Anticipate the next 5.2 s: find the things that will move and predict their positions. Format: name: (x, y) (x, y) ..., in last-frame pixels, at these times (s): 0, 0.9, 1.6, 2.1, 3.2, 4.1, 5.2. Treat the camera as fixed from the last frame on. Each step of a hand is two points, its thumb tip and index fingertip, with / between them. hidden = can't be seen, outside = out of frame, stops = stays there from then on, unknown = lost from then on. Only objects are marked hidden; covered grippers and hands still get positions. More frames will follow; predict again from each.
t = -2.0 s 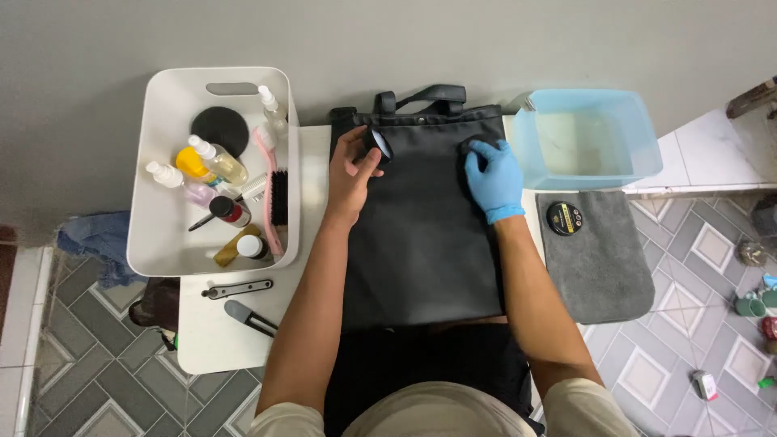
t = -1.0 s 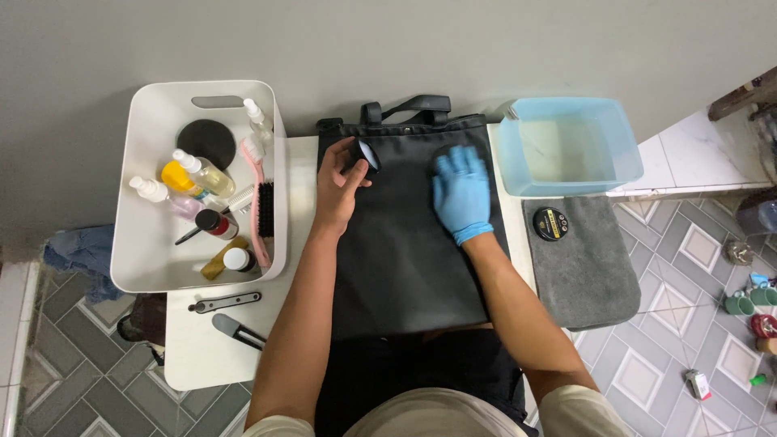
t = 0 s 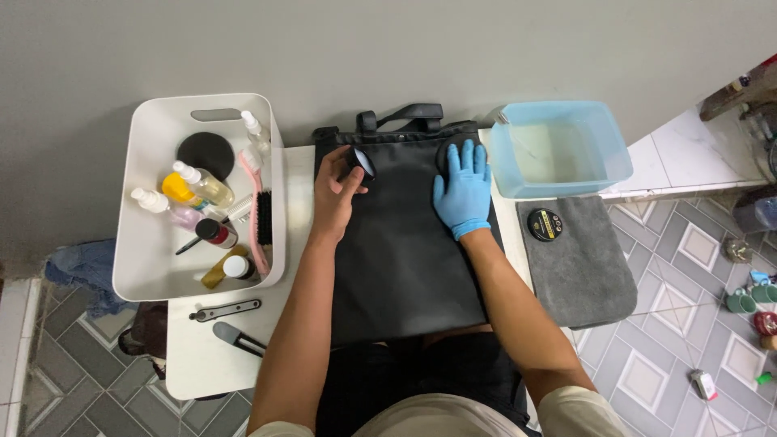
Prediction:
small open black polish tin: (359, 163) (342, 161) (343, 160) (342, 161) (350, 167) (327, 174) (356, 168)
round black applicator sponge: (459, 158) (463, 157) (409, 178) (449, 164) (453, 155) (448, 164) (443, 167)
black leather tote bag: (406, 235) (406, 235) (406, 235) (406, 235) (406, 235) (405, 238) (408, 254)
left hand: (360, 166)/(348, 148) (329, 162)/(333, 149) (329, 162)/(334, 148) (328, 164)/(332, 149) (342, 162)/(343, 164) (340, 168)/(327, 157) (363, 174)/(351, 151)
right hand: (438, 181)/(451, 148) (446, 168)/(456, 151) (401, 197)/(397, 178) (430, 172)/(430, 155) (436, 171)/(444, 144) (432, 186)/(440, 155) (425, 190)/(423, 147)

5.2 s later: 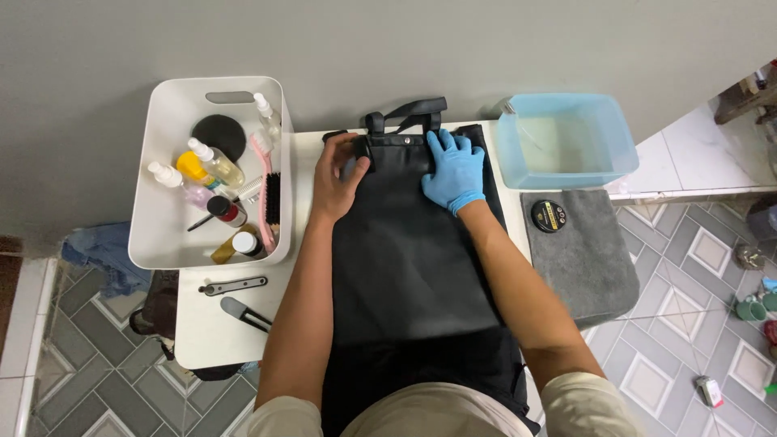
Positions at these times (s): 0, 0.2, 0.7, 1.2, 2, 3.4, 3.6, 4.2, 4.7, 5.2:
small open black polish tin: (363, 151) (358, 148) (353, 143) (352, 144) (346, 145) (352, 145) (353, 147) (338, 140) stops
round black applicator sponge: (448, 154) (450, 155) (457, 154) (452, 154) (437, 175) (437, 175) (437, 175) (437, 175) (437, 175) (445, 165)
left hand: (370, 156)/(359, 134) (357, 151)/(351, 133) (347, 144)/(346, 132) (347, 145)/(347, 136) (338, 142)/(342, 132) (351, 144)/(348, 134) (351, 144)/(349, 133) (326, 144)/(329, 132) (328, 138)/(334, 135) (331, 137)/(336, 132)
right hand: (430, 178)/(430, 135) (431, 176)/(430, 137) (444, 169)/(448, 144) (433, 166)/(430, 141) (428, 117)/(436, 95) (422, 116)/(425, 97) (425, 101)/(426, 74) (381, 135)/(384, 130) (378, 148)/(382, 138) (436, 160)/(442, 150)

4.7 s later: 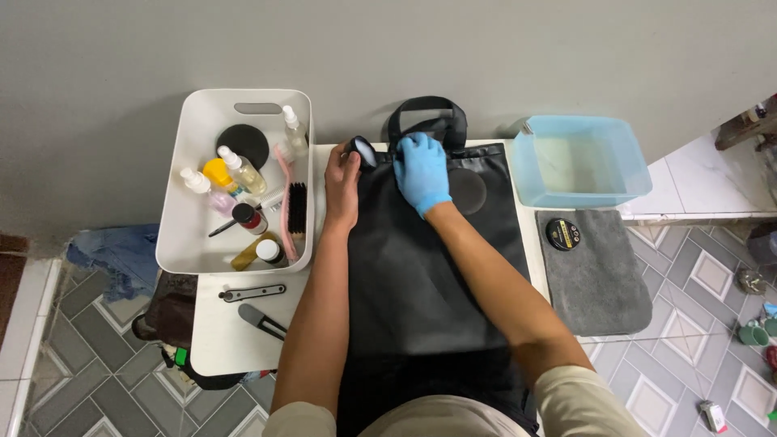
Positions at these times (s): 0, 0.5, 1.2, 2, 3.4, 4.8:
small open black polish tin: (362, 152) (366, 153) (367, 154) (368, 153) (376, 156) (381, 159)
round black applicator sponge: (463, 191) (468, 180) (486, 153) (479, 163) (429, 187) (432, 179)
left hand: (355, 150)/(360, 147) (358, 150)/(361, 145) (359, 153)/(363, 145) (357, 153)/(363, 144) (370, 156)/(370, 147) (382, 158)/(377, 143)
right hand: (398, 162)/(403, 152) (456, 175)/(462, 166) (472, 170)/(485, 151) (466, 178)/(471, 156) (418, 212)/(413, 187) (425, 183)/(417, 171)

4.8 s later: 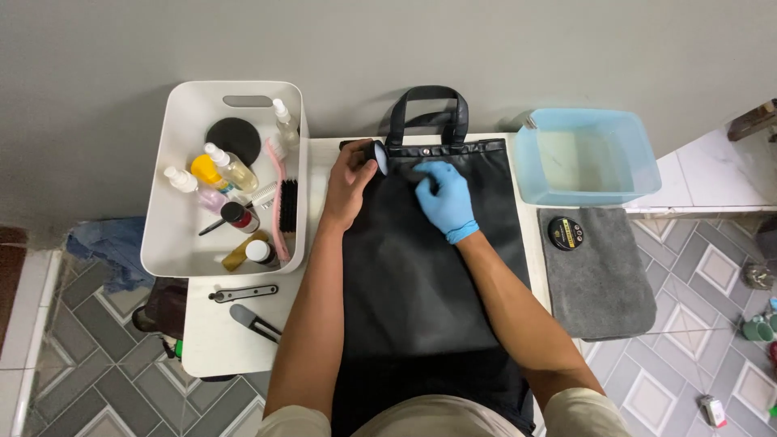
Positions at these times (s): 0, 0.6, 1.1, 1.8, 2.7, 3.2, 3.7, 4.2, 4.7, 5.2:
small open black polish tin: (376, 157) (389, 165) (374, 155) (371, 150) (375, 153) (386, 161) (397, 170) (401, 174) (367, 149) (364, 150)
round black applicator sponge: (430, 178) (413, 184) (435, 170) (421, 181) (434, 176) (438, 180) (417, 185) (418, 207) (415, 186) (442, 167)
left hand: (377, 157)/(373, 139) (402, 183)/(390, 150) (373, 156)/(365, 138) (369, 154)/(362, 138) (374, 156)/(366, 140) (385, 165)/(382, 144) (402, 183)/(399, 156) (406, 192)/(400, 160) (362, 152)/(356, 137) (358, 153)/(354, 138)
right hand: (424, 181)/(416, 168) (409, 193)/(402, 169) (441, 175)/(434, 155) (407, 198)/(401, 178) (420, 197)/(425, 173) (425, 183)/(426, 172) (415, 193)/(406, 175) (414, 194)/(401, 184) (402, 201)/(397, 184) (431, 170)/(434, 158)

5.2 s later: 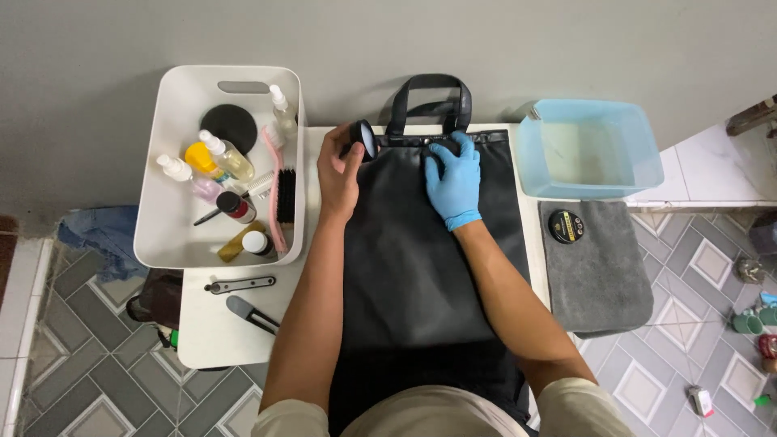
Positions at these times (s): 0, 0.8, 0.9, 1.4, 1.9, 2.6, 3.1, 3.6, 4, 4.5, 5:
round black applicator sponge: (442, 158) (442, 159) (432, 174) (399, 167) (394, 165) (386, 178) (445, 154) (486, 153) (420, 170) (429, 170) (412, 176)
right hand: (431, 160)/(433, 148) (427, 176)/(434, 160) (411, 189)/(414, 165) (398, 199)/(389, 171) (399, 192)/(385, 165) (386, 201)/(374, 182) (434, 178)/(440, 150) (474, 165)/(479, 143) (408, 189)/(402, 168) (414, 194)/(410, 168) (400, 204)/(393, 177)

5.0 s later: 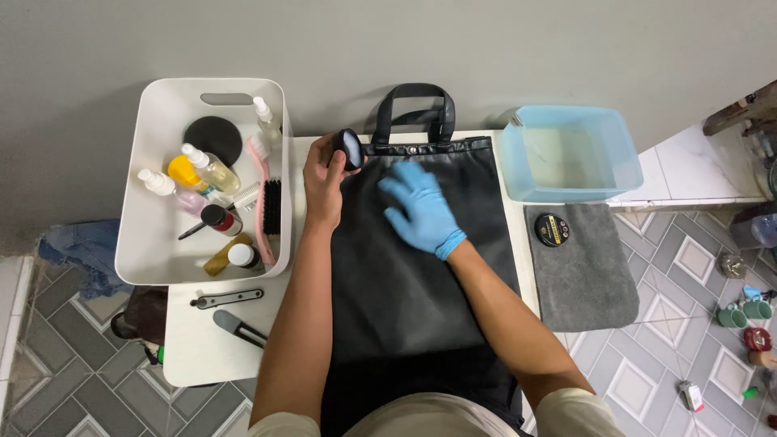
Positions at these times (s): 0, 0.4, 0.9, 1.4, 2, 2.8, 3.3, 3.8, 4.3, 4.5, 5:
small open black polish tin: (348, 149) (346, 148) (348, 150) (357, 154) (375, 164) (359, 155) (339, 147) (338, 148) (329, 146) (332, 150) (337, 155)
round black applicator sponge: (399, 185) (439, 166) (412, 172) (411, 178) (403, 174) (405, 195) (385, 185) (396, 167) (368, 177) (352, 190) (358, 182)
left hand: (339, 150)/(338, 137) (338, 150)/(339, 136) (339, 151)/(342, 138) (354, 153)/(351, 139) (377, 174)/(373, 147) (356, 160)/(349, 134) (331, 151)/(323, 136) (328, 151)/(322, 136) (319, 152)/(314, 132) (325, 158)/(321, 134) (319, 164)/(317, 137)
right hand: (389, 212)/(381, 186) (428, 181)/(432, 159) (403, 191)/(405, 161) (410, 192)/(408, 180) (410, 184)/(402, 170) (413, 186)/(398, 177) (378, 205)/(370, 184) (395, 175)/(391, 164) (364, 190)/(349, 177) (348, 207)/(330, 197) (355, 192)/(347, 180)

